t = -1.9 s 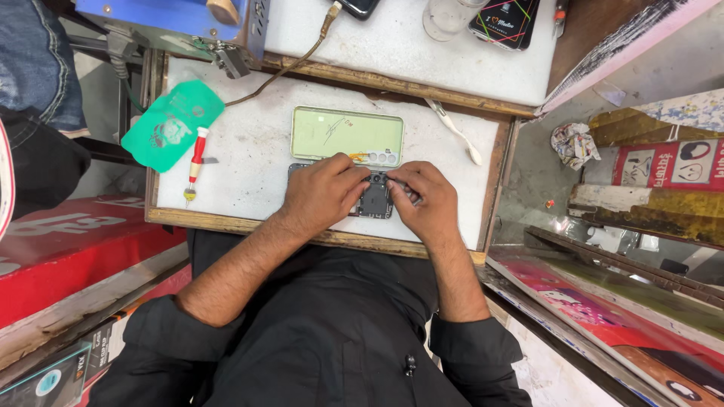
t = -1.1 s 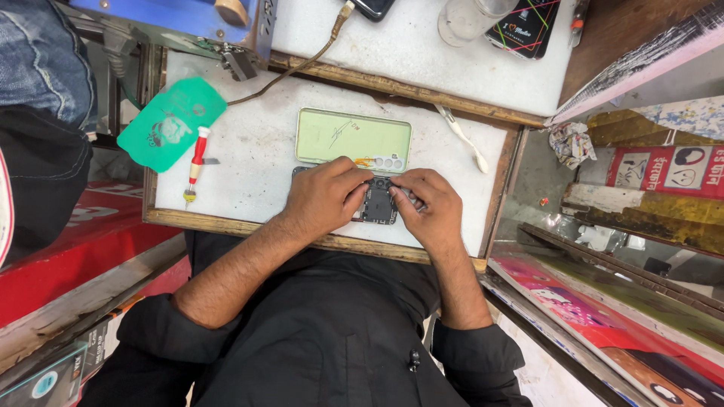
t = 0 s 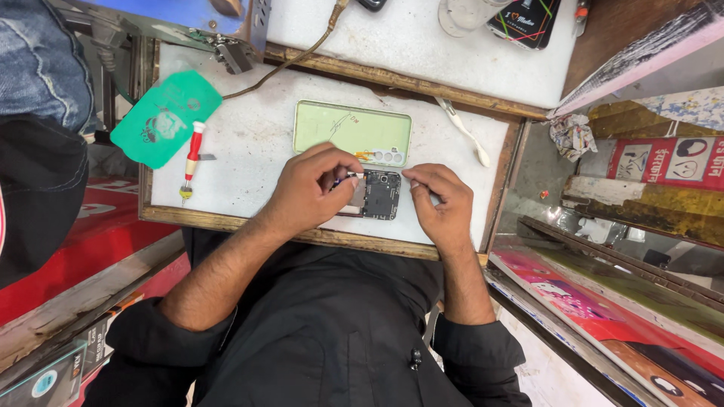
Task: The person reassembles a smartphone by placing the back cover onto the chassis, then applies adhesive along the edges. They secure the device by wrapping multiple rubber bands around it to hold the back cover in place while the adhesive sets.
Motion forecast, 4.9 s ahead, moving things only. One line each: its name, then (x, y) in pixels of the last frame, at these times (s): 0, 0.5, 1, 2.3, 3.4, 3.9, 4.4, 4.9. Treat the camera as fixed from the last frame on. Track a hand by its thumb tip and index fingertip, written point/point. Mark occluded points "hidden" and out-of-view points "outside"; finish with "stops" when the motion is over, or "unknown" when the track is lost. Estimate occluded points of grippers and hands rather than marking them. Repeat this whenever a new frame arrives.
small black camera part: (345, 176) (395, 175) (389, 179) stops
left hand: (350, 185)/(356, 171) (387, 185)/(407, 162) (379, 190)/(381, 169) (369, 181)/(373, 170) (368, 179)/(372, 171) (358, 167)/(369, 157) (373, 190)/(374, 171) (374, 189)/(376, 173)
right hand: (418, 183)/(408, 171) (408, 189)/(407, 174) (400, 184)/(402, 176) (396, 184)/(395, 172) (398, 186)/(398, 173) (400, 184)/(399, 172) (425, 180)/(415, 167) (413, 182)/(408, 171)

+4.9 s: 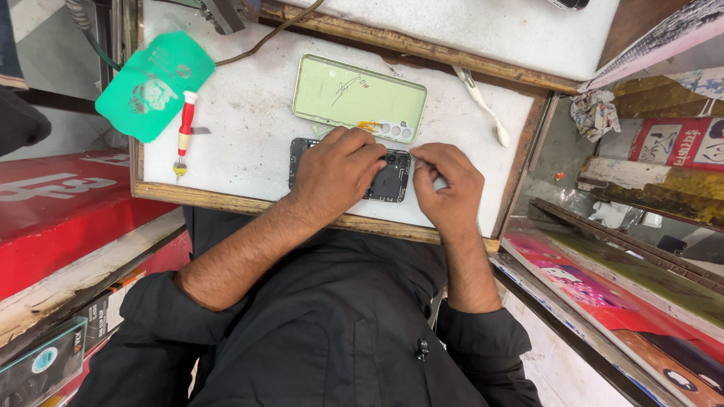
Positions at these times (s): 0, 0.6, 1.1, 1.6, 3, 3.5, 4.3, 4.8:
black smartphone chassis: (350, 171) (348, 170) (349, 171) (345, 174) (343, 177) (350, 179) (337, 181) (338, 191)
left hand: (381, 168)/(383, 151) (367, 164)/(380, 149) (370, 166)/(381, 152) (372, 185)/(381, 151) (386, 208)/(392, 158) (347, 203)/(351, 161) (318, 181)/(307, 136) (257, 148)/(251, 123)
right hand: (423, 162)/(417, 149) (404, 164)/(404, 152) (404, 165)/(404, 154) (403, 182)/(405, 161) (405, 184)/(407, 161) (402, 183)/(414, 153) (402, 185)/(409, 158) (406, 181)/(415, 155)

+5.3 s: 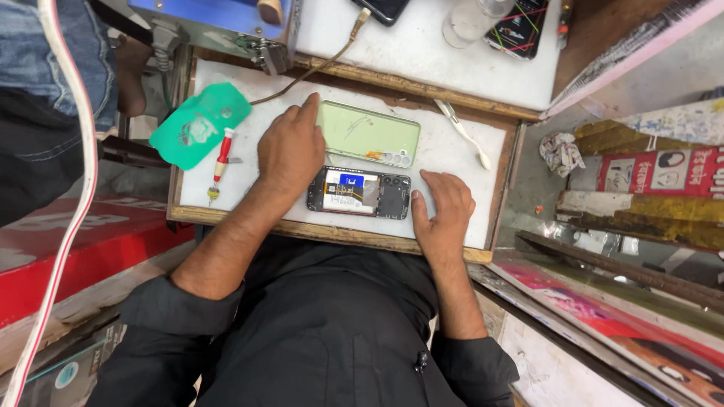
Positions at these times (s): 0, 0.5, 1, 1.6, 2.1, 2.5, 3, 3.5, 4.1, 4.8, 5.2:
black smartphone chassis: (359, 193) (359, 193) (359, 193) (359, 193) (362, 195) (366, 187) (369, 171) (371, 170) (413, 204) (405, 190) (418, 200)
light green phone back cover: (368, 135) (361, 167) (362, 192) (370, 180) (371, 164) (373, 154) (368, 197) (372, 182) (387, 170) (382, 169) (404, 183)
left hand: (324, 126)/(318, 83) (304, 162)/(315, 142) (318, 217)/(333, 193) (320, 187)/(315, 150) (336, 234)/(347, 194) (344, 208)/(348, 170) (336, 175)/(331, 166) (342, 187)/(338, 180) (374, 220)/(373, 187) (352, 209)/(361, 169) (380, 241)/(387, 190)
right hand: (416, 195)/(423, 173) (414, 192)/(409, 168) (424, 212)/(415, 188) (415, 186)/(410, 174) (418, 171)/(416, 168) (419, 166)/(417, 163) (417, 170)/(411, 167) (456, 154)/(440, 133) (447, 184)/(439, 143) (447, 174)/(431, 136) (445, 179)/(431, 140)

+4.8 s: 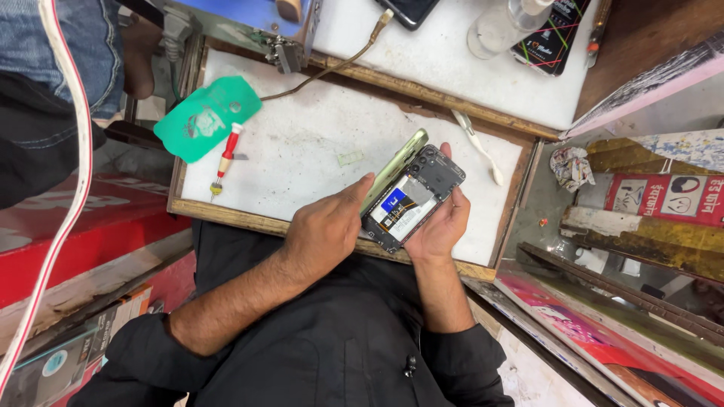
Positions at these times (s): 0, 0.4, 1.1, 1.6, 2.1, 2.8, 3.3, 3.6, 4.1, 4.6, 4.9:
black smartphone chassis: (413, 199) (424, 211) (426, 205) (380, 209) (372, 231) (398, 212) (391, 212) (390, 207) (365, 200) (383, 207) (387, 220)
light green phone back cover: (390, 174) (411, 190) (424, 194) (380, 199) (376, 221) (398, 207) (394, 209) (393, 204) (365, 193) (383, 198) (388, 217)
left hand: (356, 212)/(369, 173) (382, 246)/(394, 196) (400, 247)/(410, 200) (366, 220)/(371, 182) (370, 226)/(376, 208) (367, 210)/(374, 194) (373, 218)/(387, 200) (382, 210)/(384, 194) (349, 198)/(352, 185) (360, 209)/(363, 192) (374, 220)/(386, 200)
right hand: (457, 184)/(443, 143) (454, 188)/(443, 147) (479, 193)/(461, 152) (413, 214)/(415, 193) (391, 227)/(396, 210) (435, 215)/(435, 200) (412, 214)/(414, 199) (414, 210)/(415, 200) (377, 203)/(376, 184) (417, 211)/(415, 193) (396, 228)/(401, 206)

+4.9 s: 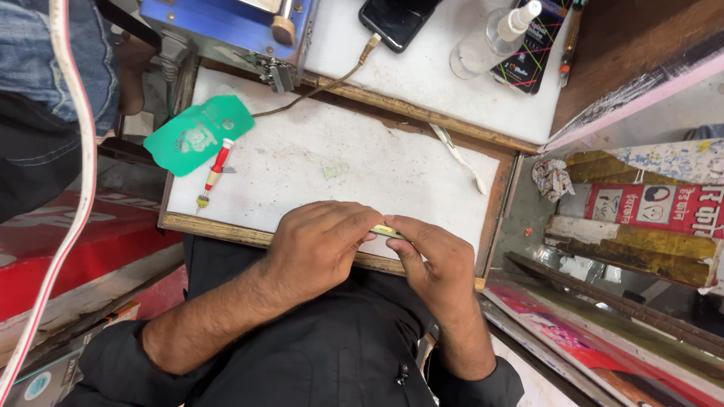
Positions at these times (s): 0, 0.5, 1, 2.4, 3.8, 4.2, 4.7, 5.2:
black smartphone chassis: (378, 232) (393, 229) (381, 225) (426, 209) (418, 209) (407, 208) (413, 209) (401, 186)
light green phone back cover: (379, 228) (393, 221) (384, 220) (422, 208) (408, 205) (398, 187) (418, 186) (401, 170)
green plastic pry sheet: (199, 135) (199, 135) (199, 135) (199, 135) (199, 135) (199, 135) (207, 132) (300, 169)
red and white screwdriver: (216, 173) (216, 173) (216, 173) (216, 173) (216, 173) (232, 166) (279, 162) (279, 162)
pale green SIM tray: (336, 171) (336, 171) (336, 171) (343, 180) (316, 164) hidden hidden hidden
left hand: (366, 232)/(377, 212) (384, 228)/(390, 204) (370, 225)/(377, 213) (351, 186)/(349, 178) (326, 173)/(312, 154) (235, 175)/(221, 173) (212, 163)/(180, 113) (310, 198)/(301, 169)
right hand: (387, 240)/(391, 218) (430, 233)/(432, 217) (394, 226)/(393, 214) (435, 198)/(420, 188) (430, 205)/(422, 180) (400, 207)/(429, 172) (385, 202)/(435, 190) (370, 188)/(417, 172)

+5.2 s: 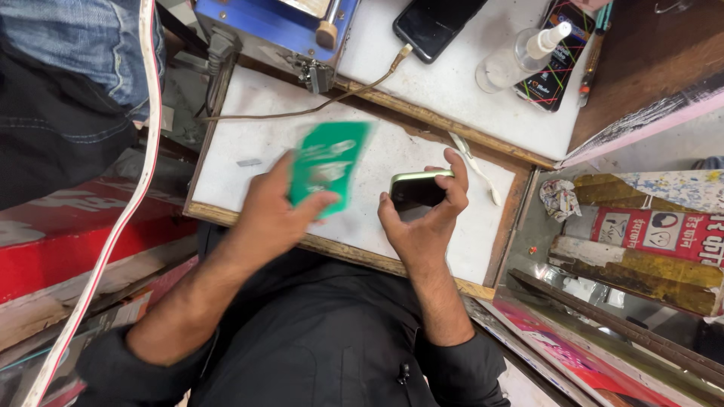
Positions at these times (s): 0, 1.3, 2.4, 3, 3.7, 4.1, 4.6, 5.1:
black smartphone chassis: (417, 192) (416, 176) (426, 227) (431, 249) (477, 227) (462, 216) (430, 208) (417, 193)
light green phone back cover: (419, 176) (413, 166) (427, 223) (428, 238) (469, 221) (456, 210) (428, 197) (408, 184)
green plastic pry sheet: (328, 167) (420, 237) (439, 183) (302, 112) stops
left hand: (330, 198)/(322, 169) (386, 193)/(393, 181) (400, 210)/(402, 196) (261, 156)/(251, 138) (288, 180)/(283, 159) (249, 167)/(244, 150) (420, 241)/(427, 210) (410, 225)/(406, 203)
right hand: (386, 193)/(436, 180) (377, 189)/(427, 166) (393, 231)/(446, 226) (407, 247)/(449, 249) (467, 226)/(517, 217) (445, 226)/(478, 208) (424, 236)/(441, 192) (413, 240)/(447, 181)

